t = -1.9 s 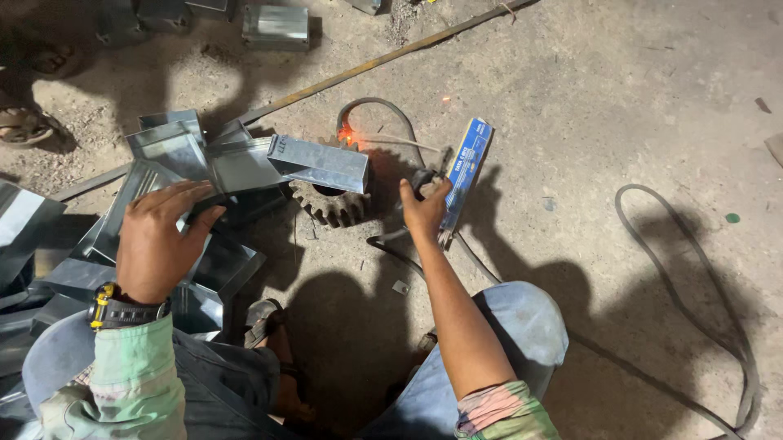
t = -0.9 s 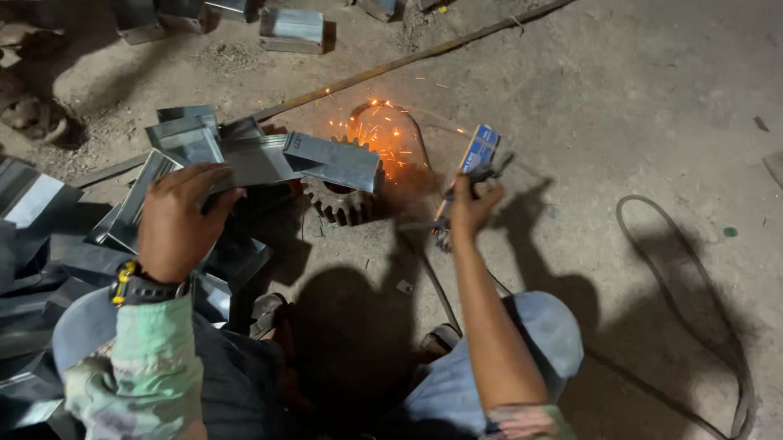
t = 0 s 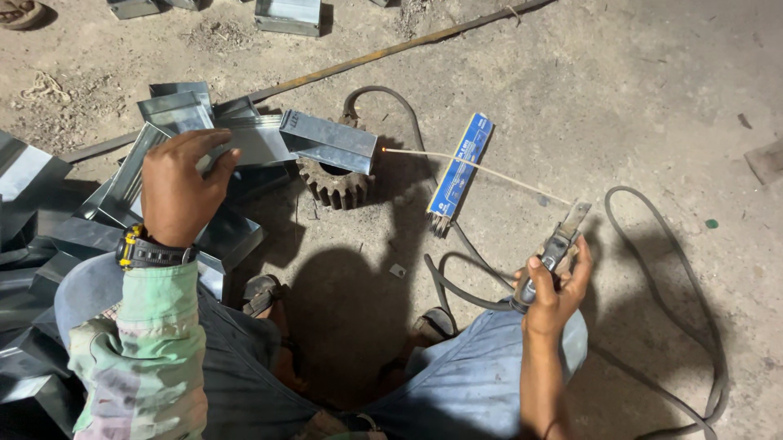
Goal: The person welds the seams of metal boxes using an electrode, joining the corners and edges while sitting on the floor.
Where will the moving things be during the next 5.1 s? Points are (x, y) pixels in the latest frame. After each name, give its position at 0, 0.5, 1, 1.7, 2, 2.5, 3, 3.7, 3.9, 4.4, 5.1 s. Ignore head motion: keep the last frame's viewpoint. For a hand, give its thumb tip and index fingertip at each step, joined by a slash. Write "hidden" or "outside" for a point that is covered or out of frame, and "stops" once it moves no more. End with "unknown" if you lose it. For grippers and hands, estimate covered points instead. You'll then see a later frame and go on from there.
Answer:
electrode holder with welding rod: (557, 248) (543, 240) (539, 239) (541, 240) (539, 241) (541, 242) (549, 238) (547, 232) (546, 235) (538, 235) (537, 234)
left hand: (235, 151)/(227, 135) (240, 156)/(232, 140) (240, 153)/(231, 139) (247, 157)/(236, 144) (243, 161)/(235, 142) (242, 158)/(234, 145) (300, 128)/(300, 140) (345, 131)/(345, 126) (327, 107)/(325, 98) (271, 162)/(268, 161) (263, 172)/(263, 170)
right hand: (533, 259)/(576, 232) (519, 252)/(562, 222) (515, 251)/(558, 222) (516, 256)/(557, 225) (515, 259)/(555, 226) (517, 255)/(559, 225) (526, 243)/(570, 222) (521, 241)/(566, 221) (520, 246)/(564, 223) (513, 248)/(559, 221) (512, 250)/(556, 222)

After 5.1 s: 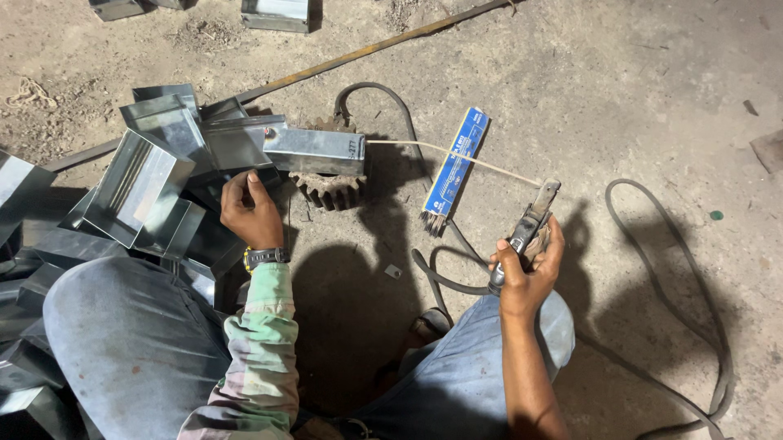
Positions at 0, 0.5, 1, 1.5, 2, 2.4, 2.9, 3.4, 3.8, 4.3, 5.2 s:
electrode holder with welding rod: (526, 229) (525, 232) (522, 233) (559, 192) (565, 182) (553, 190) (577, 212) (560, 208) (542, 211) (542, 215) (539, 208)
metal box with marker writing: (314, 150) (314, 150) (314, 150) (314, 150) (328, 143) (341, 153) (321, 110) hidden hidden hidden hidden
galvanized metal box: (137, 188) (137, 188) (137, 188) (137, 188) (137, 188) (137, 188) (137, 188) (137, 188) (143, 181) (233, 94) (321, 129)
left hand: (251, 176)/(251, 173) (253, 177)/(255, 175) (254, 177)/(255, 181) (309, 157)/(301, 145) (308, 162)/(307, 132) (326, 181)/(306, 142) (287, 125)/(299, 105) (206, 135)/(158, 117) (201, 144)/(183, 151) (279, 112)/(265, 110) (363, 168)/(355, 153)
right hand: (502, 245)/(546, 216) (500, 246)/(542, 217) (498, 248)/(540, 217) (537, 199)/(582, 180) (545, 183)/(585, 169) (537, 193)/(571, 178) (562, 209)/(602, 202) (544, 208)/(578, 194) (527, 214)/(556, 196) (527, 218)/(553, 200) (520, 218)/(557, 194)

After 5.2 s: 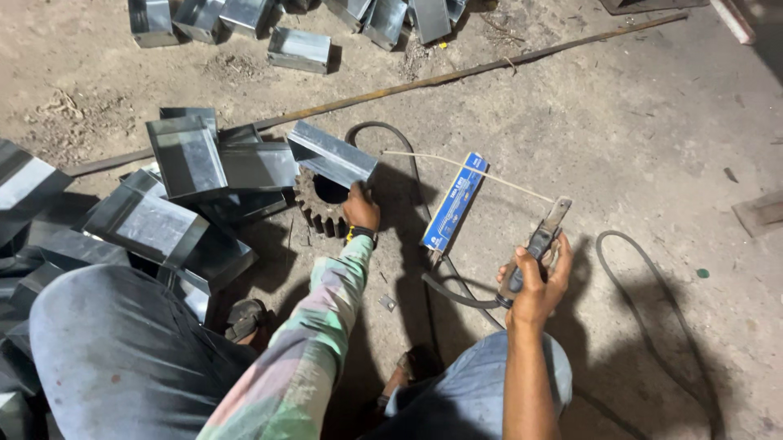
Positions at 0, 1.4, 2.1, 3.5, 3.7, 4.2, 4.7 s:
electrode holder with welding rod: (540, 242) (526, 238) (552, 246) (523, 235) (524, 239) (530, 235) (541, 221)
galvanized metal box: (332, 156) (330, 153) (325, 152) hidden (318, 153) stops
left hand: (368, 197)/(361, 182) (260, 215)/(249, 205) (286, 161)/(293, 126) (240, 172)/(233, 152) (246, 176)/(236, 154) (251, 172)/(245, 157) (296, 139)/(281, 144)
right hand: (522, 251)/(557, 229) (507, 246)/(541, 221) (538, 255)/(557, 238) (511, 246)/(532, 222) (507, 246)/(533, 226) (512, 242)/(538, 219) (523, 227)/(559, 210)

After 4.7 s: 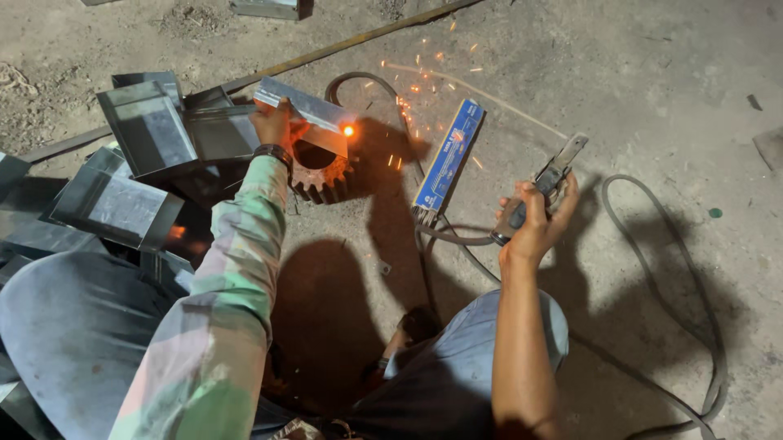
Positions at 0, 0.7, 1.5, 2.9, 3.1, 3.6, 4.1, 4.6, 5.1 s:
electrode holder with welding rod: (546, 182) (543, 189) (527, 190) (524, 196) (526, 193) (542, 191) (535, 188) (531, 191) (529, 197)
galvanized metal box: (305, 116) (301, 126) (301, 135) hidden hidden (308, 136) (303, 167) (305, 131) (306, 129)
left hand: (283, 99)/(268, 105) (330, 118)/(324, 114) (221, 144)/(221, 144) (234, 145)/(233, 159) (239, 145)/(238, 147) (317, 151)/(313, 106) (331, 191)/(319, 180) (301, 122)/(301, 121) (280, 127)/(274, 129)
right hand: (527, 189)/(565, 169) (524, 198)/(562, 174) (508, 203)/(545, 173) (509, 207)/(536, 181) (510, 207)/(540, 177) (523, 200)/(558, 175) (516, 197)/(550, 171) (513, 200)/(546, 175) (510, 211)/(545, 179)

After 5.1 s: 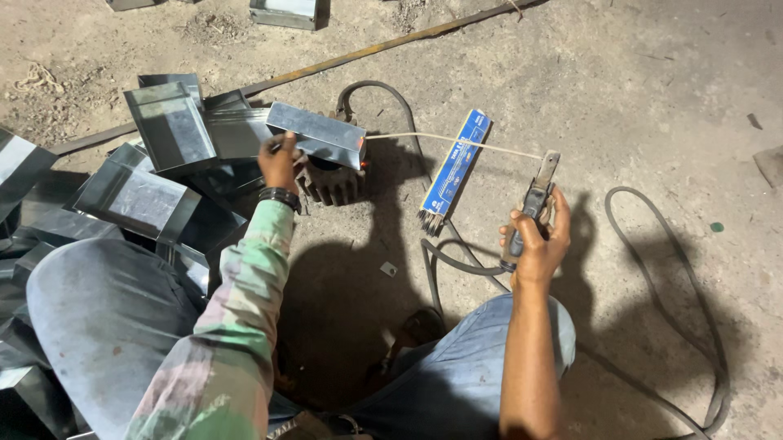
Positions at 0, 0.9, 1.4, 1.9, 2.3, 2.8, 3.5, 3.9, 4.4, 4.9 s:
left hand: (291, 133)/(285, 136) (240, 153)/(229, 152) (249, 153)/(238, 151) (291, 106)/(279, 97) (331, 130)/(331, 124) (279, 132)/(276, 126) (241, 146)/(241, 140) (246, 146)/(246, 142) stops

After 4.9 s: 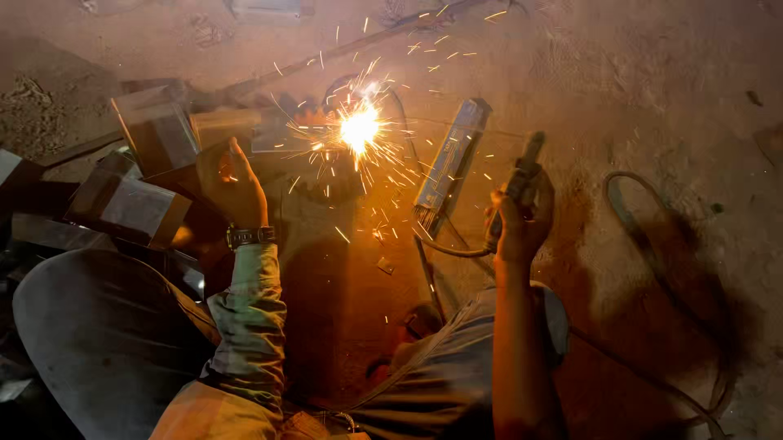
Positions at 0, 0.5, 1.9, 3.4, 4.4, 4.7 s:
electrode holder with welding rod: (519, 183) (528, 184) (549, 185) (542, 193) (524, 183) (519, 179)
galvanized metal box: (155, 130) (155, 130) (155, 130) (180, 121) (320, 122) (322, 124)
left hand: (233, 143)/(232, 140) (273, 106)/(271, 102) (287, 114)/(277, 98) (236, 151)/(219, 150) (357, 128)/(348, 120) (324, 134)/(316, 134)
right hand: (499, 193)/(534, 163) (508, 193)/(545, 166) (530, 191)/(569, 167) (528, 196)/(556, 178) (507, 189)/(540, 167) (501, 189)/(533, 162)

